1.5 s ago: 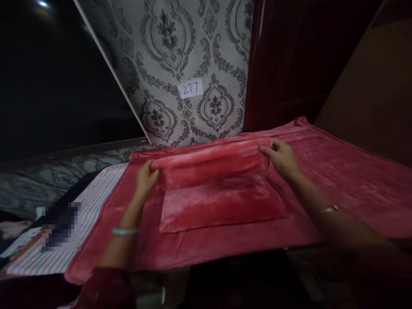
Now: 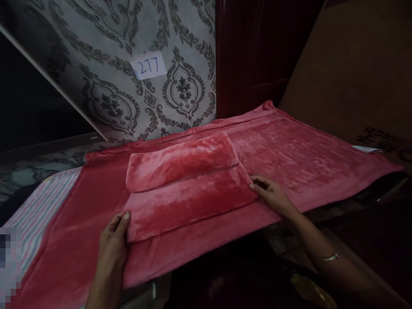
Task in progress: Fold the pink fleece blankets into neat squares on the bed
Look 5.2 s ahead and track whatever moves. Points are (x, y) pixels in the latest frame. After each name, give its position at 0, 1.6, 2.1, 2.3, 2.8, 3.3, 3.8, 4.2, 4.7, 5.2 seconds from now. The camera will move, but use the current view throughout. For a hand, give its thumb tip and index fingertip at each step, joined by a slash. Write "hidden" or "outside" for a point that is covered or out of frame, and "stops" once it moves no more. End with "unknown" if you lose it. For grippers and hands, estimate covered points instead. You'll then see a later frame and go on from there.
left hand: (136, 213)/(134, 214) (131, 221)/(130, 220) (140, 191)/(135, 189) (141, 190)/(138, 189) (139, 192)/(139, 192) (138, 191)/(139, 194) (141, 201)/(141, 203) (137, 220)/(139, 218) (139, 230)/(136, 224) (135, 229)/(134, 224)
right hand: (248, 185)/(245, 185) (253, 185)/(252, 187) (241, 171)/(236, 172) (234, 171)/(229, 164) (234, 172)/(234, 171) (233, 159)/(233, 163) (241, 172)/(235, 161) (248, 177)/(242, 167) (256, 195)/(247, 187) (257, 186)/(251, 189)

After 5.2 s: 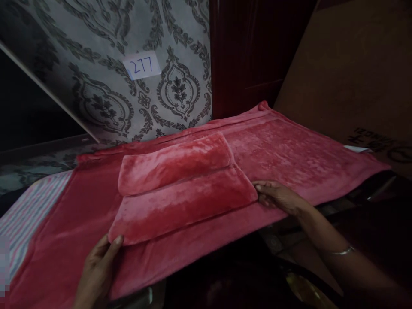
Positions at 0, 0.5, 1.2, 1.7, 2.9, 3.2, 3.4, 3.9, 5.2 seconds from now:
left hand: (128, 235)/(127, 229) (124, 232)/(130, 226) (125, 224)/(131, 225) (133, 206)/(133, 208) (130, 200)/(133, 199) (133, 211)/(134, 214) (135, 238)/(133, 233) (126, 246)/(127, 235) unknown
right hand: (252, 187)/(247, 190) (246, 194)/(242, 189) (245, 193)/(247, 192) unknown

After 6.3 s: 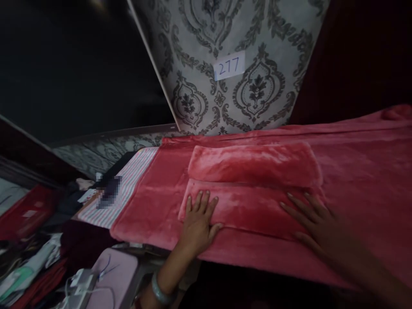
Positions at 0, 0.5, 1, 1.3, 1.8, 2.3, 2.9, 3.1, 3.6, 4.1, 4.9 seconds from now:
small folded pink fleece blanket: (252, 186) (252, 186) (252, 186) (248, 181) (261, 181) (258, 183) (253, 184) (252, 184) (250, 183) (251, 183) (246, 184)
left hand: (223, 224)/(219, 199) (198, 205)/(196, 196) (222, 165)/(222, 152) (232, 148)/(231, 143) (235, 178)/(237, 174) (206, 211)/(215, 195) (184, 210)/(196, 198) (185, 212)/(196, 199) (187, 196)/(185, 190) (191, 190)/(186, 184) (203, 151)/(202, 145)
right hand: (293, 229)/(282, 203) (288, 226)/(278, 202) (290, 220)/(279, 201) (291, 218)/(281, 200) (320, 215)/(304, 203) (372, 230)/(350, 217) (335, 211)/(334, 194) (333, 213)/(331, 198) (328, 187)/(320, 175) (310, 172)/(304, 164) (286, 148)/(285, 139)

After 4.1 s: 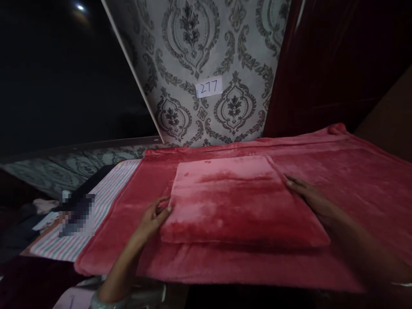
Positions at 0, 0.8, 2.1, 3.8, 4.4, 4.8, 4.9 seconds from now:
left hand: (174, 207)/(170, 199) (188, 164)/(186, 158) (177, 220)/(175, 212) (167, 213)/(168, 227) (229, 218)/(224, 191) (225, 216)/(223, 193) (226, 215)/(224, 192)
right hand: (282, 182)/(276, 174) (261, 160)/(261, 152) unknown

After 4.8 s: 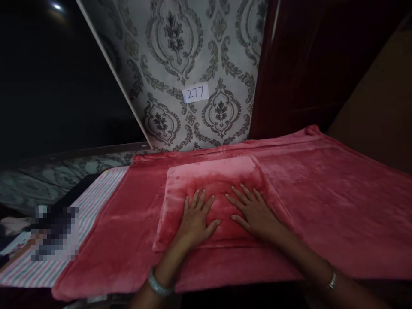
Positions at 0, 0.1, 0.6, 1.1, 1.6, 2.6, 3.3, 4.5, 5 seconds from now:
left hand: (216, 220)/(213, 196) (217, 218)/(214, 196) (230, 231)/(232, 206) (231, 255)/(235, 225) (229, 260)/(235, 227) (213, 260)/(211, 228) (199, 253)/(200, 225) (185, 243)/(188, 221) (260, 184)/(265, 178)
right hand: (230, 214)/(224, 195) (232, 214)/(225, 194) (249, 212)/(245, 191) (217, 207)/(204, 196) (207, 176)/(202, 166) (186, 184)/(181, 174) (180, 184)/(175, 174) (215, 207)/(204, 192) (241, 216)/(231, 194)

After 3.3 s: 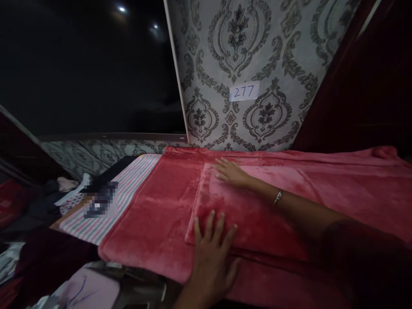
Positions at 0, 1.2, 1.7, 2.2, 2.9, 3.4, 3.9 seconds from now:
left hand: (231, 256)/(237, 227) (216, 241)/(222, 219) (318, 201)/(321, 196) (301, 180)/(303, 175) (288, 175)/(289, 169) (265, 220)/(259, 190) unknown
right hand: (213, 180)/(208, 170) (257, 214)/(243, 194) (284, 231)/(274, 204) (285, 233)/(275, 202) (288, 230)/(278, 204) (275, 221)/(268, 196) (271, 226)/(264, 203)

